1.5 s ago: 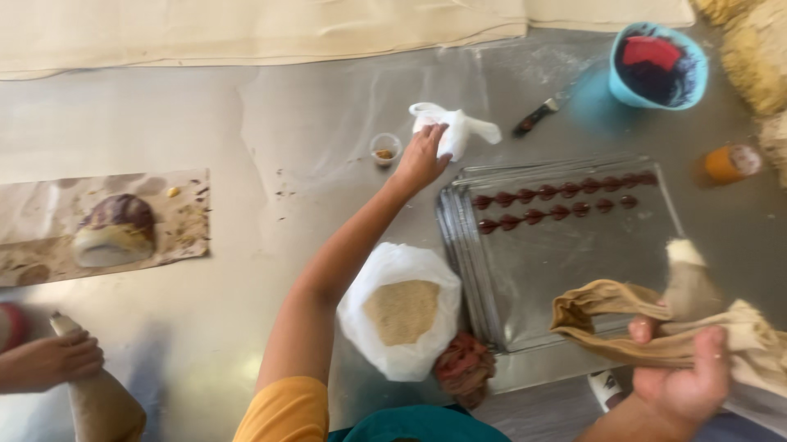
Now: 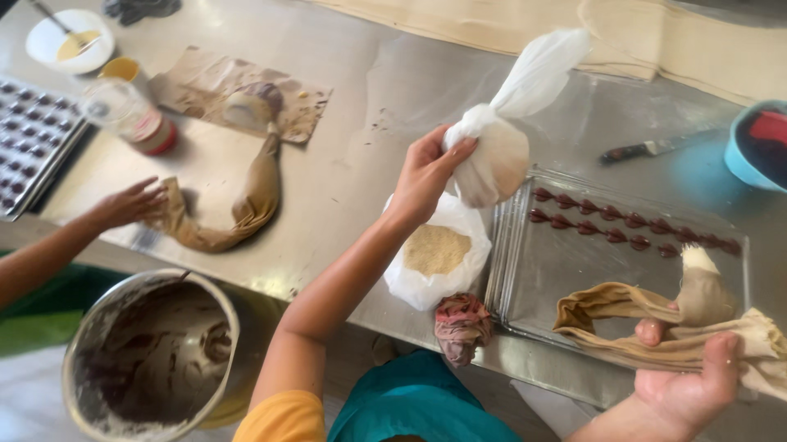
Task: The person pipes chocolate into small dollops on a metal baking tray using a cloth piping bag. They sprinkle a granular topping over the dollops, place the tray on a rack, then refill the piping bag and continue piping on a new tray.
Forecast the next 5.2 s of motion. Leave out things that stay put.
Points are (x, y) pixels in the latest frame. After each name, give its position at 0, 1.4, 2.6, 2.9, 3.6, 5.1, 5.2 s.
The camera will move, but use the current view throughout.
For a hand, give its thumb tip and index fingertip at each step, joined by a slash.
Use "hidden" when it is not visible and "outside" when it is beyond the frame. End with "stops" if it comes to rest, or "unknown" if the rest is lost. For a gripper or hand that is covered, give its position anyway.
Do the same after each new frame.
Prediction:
knotted white plastic bag: (492, 157) outside outside hidden hidden hidden hidden
nearly empty tan cloth piping bag: (670, 325) outside outside outside (534, 323) (352, 192) (325, 171)
open white bag of sesame seeds: (437, 250) (437, 250) (437, 250) (437, 250) (437, 250) (298, 236) (291, 237)
left hand: (469, 142)/(477, 132) outside outside outside (261, 321)/(246, 307) (241, 235)/(264, 209) (236, 239)/(265, 214)
right hand: (723, 344)/(716, 320) (251, 339)/(232, 336) (339, 406)/(318, 399) (426, 364)/(404, 359) (614, 326)/(581, 310) (396, 175)/(394, 171) (366, 149)/(367, 151)

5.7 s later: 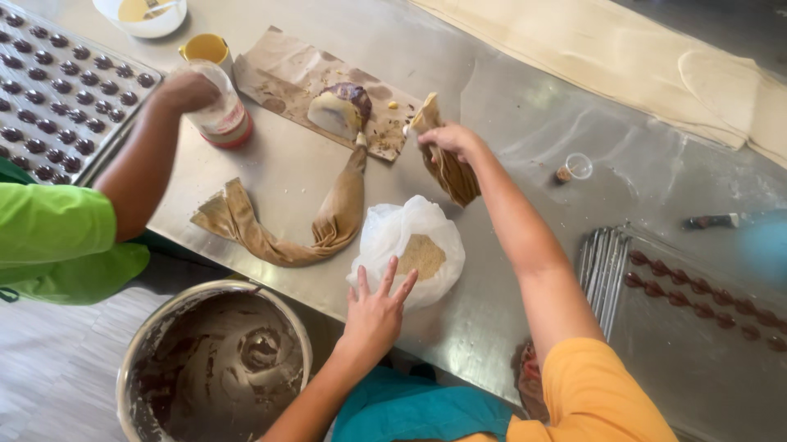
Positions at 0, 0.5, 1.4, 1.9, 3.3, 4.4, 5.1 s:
nearly empty tan cloth piping bag: (448, 160) (435, 171) (441, 167) stops
filled tan cloth piping bag: (339, 215) (339, 215) (339, 215) (339, 215) (334, 213) (500, 135) outside
open white bag of sesame seeds: (412, 253) (401, 264) stops
small clear plastic cup: (573, 169) (573, 169) (573, 169) (570, 162) (414, 169) stops
left hand: (395, 309)/(412, 272) (357, 315)/(366, 280) (347, 311)/(351, 277) (351, 323)/(349, 297) (265, 229)/(259, 231) (766, 355)/outside outside
right hand: (419, 139)/(421, 137) (418, 155)/(416, 151) (478, 133)/(496, 101) (554, 166)/(570, 141) (334, 263)/(330, 221) (613, 92)/(582, 124) outside

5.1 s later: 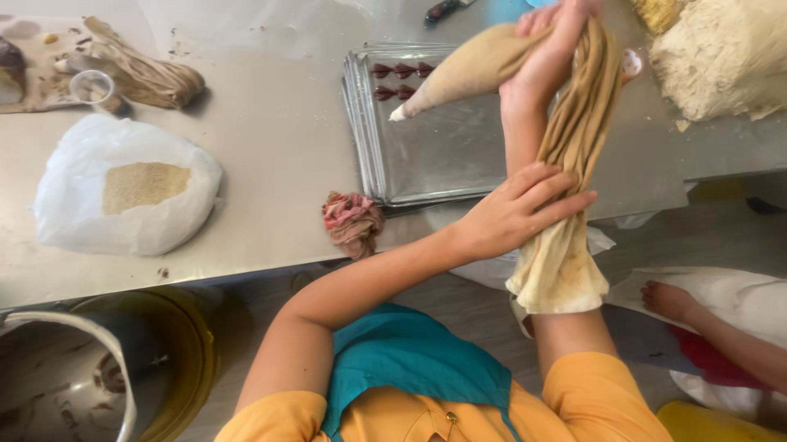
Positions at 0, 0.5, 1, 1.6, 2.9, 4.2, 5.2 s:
filled tan cloth piping bag: (492, 61) (555, 88) (638, 87) (633, 96) (695, 80) (477, 105) (540, 97)
left hand: (547, 216)/(589, 194) (507, 97)/(504, 59) (581, 93)/(587, 68) (589, 108)/(588, 92) (639, 93)/(636, 77) (450, 119)/(441, 113) (500, 116)/(492, 106)
right hand: outside/(558, 22) (673, 52)/(644, 64) (727, 78)/(702, 71) (703, 89)/(678, 110) outside/(760, 104) (527, 73)/(518, 101) (624, 82)/(591, 95)

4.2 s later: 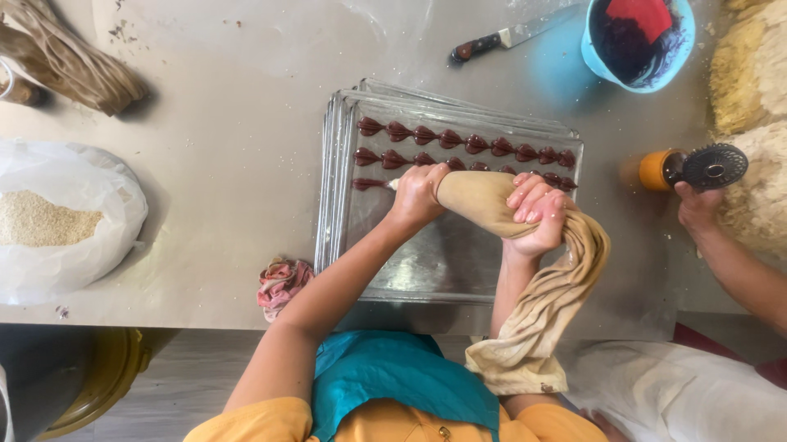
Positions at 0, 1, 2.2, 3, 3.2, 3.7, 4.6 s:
filled tan cloth piping bag: (486, 201) (564, 226) (565, 233) (613, 244) (639, 250) (668, 256) (751, 285)
left hand: (455, 187)/(447, 178) (515, 206)/(509, 194) (529, 218)/(519, 210) (579, 230)/(569, 215) (599, 238)/(591, 222) (629, 238)/(619, 228) (690, 263)/(699, 235)
right hand: (559, 197)/(537, 221) (681, 244)/(631, 241) (664, 246)/(625, 258) (724, 264)/(680, 272) (752, 276)/(707, 280) (784, 285)/(737, 288) outside

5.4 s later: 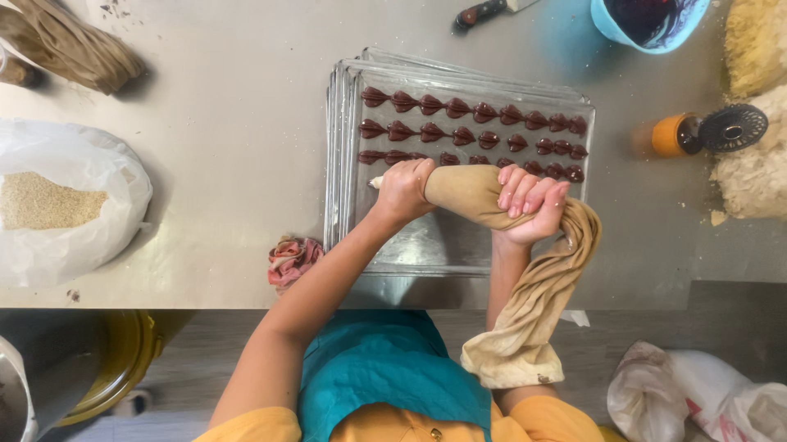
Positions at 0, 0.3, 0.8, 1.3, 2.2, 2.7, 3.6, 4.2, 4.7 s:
filled tan cloth piping bag: (473, 194) (470, 197) (520, 171) (504, 203) (528, 212) (556, 223) (626, 237) (664, 251) (687, 266)
left hand: (443, 189)/(429, 177) (446, 192)/(432, 180) (476, 177)/(468, 167) (470, 193)/(463, 181) (501, 206)/(491, 191) (526, 218)/(517, 202) (587, 231)/(580, 215) (628, 241)/(624, 230) (651, 252)/(645, 238)
right hand: (571, 186)/(534, 210) (566, 188)/(531, 212) (640, 151)/(596, 180) (611, 202)/(569, 221) (633, 221)/(590, 238) (667, 241)/(623, 252) (750, 259)/(700, 265) outside/(743, 279) outside/(767, 295)

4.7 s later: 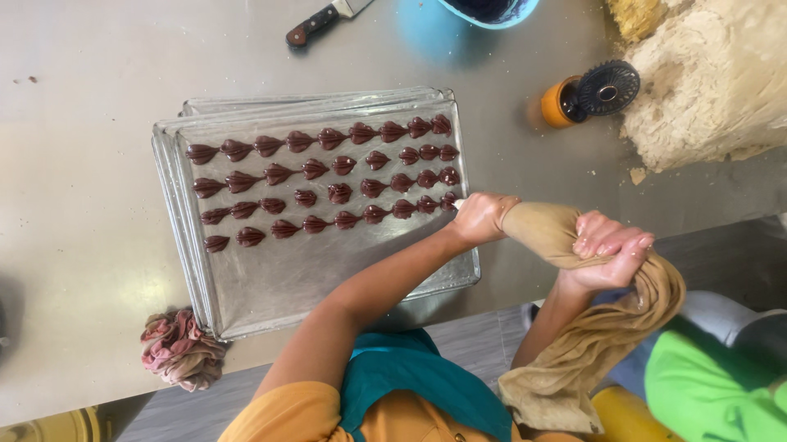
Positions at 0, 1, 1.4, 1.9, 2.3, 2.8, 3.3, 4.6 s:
filled tan cloth piping bag: (547, 233) (335, 224) (312, 227) (342, 232) (371, 231) (417, 227) (455, 226) (542, 229)
left hand: (522, 223)/(513, 210) (322, 219)/(305, 207) (313, 219)/(294, 210) (342, 223)/(323, 215) (368, 225)/(350, 214) (405, 224)/(389, 210) (439, 223)/(426, 210) (521, 229)/(515, 214)
right hand: (656, 243)/(612, 251) (399, 214)/(381, 235) (354, 218)/(346, 242) (393, 228)/(378, 248) (431, 228)/(411, 248) (486, 225)/(462, 243) (532, 224)/(503, 240) (640, 234)/(600, 245)

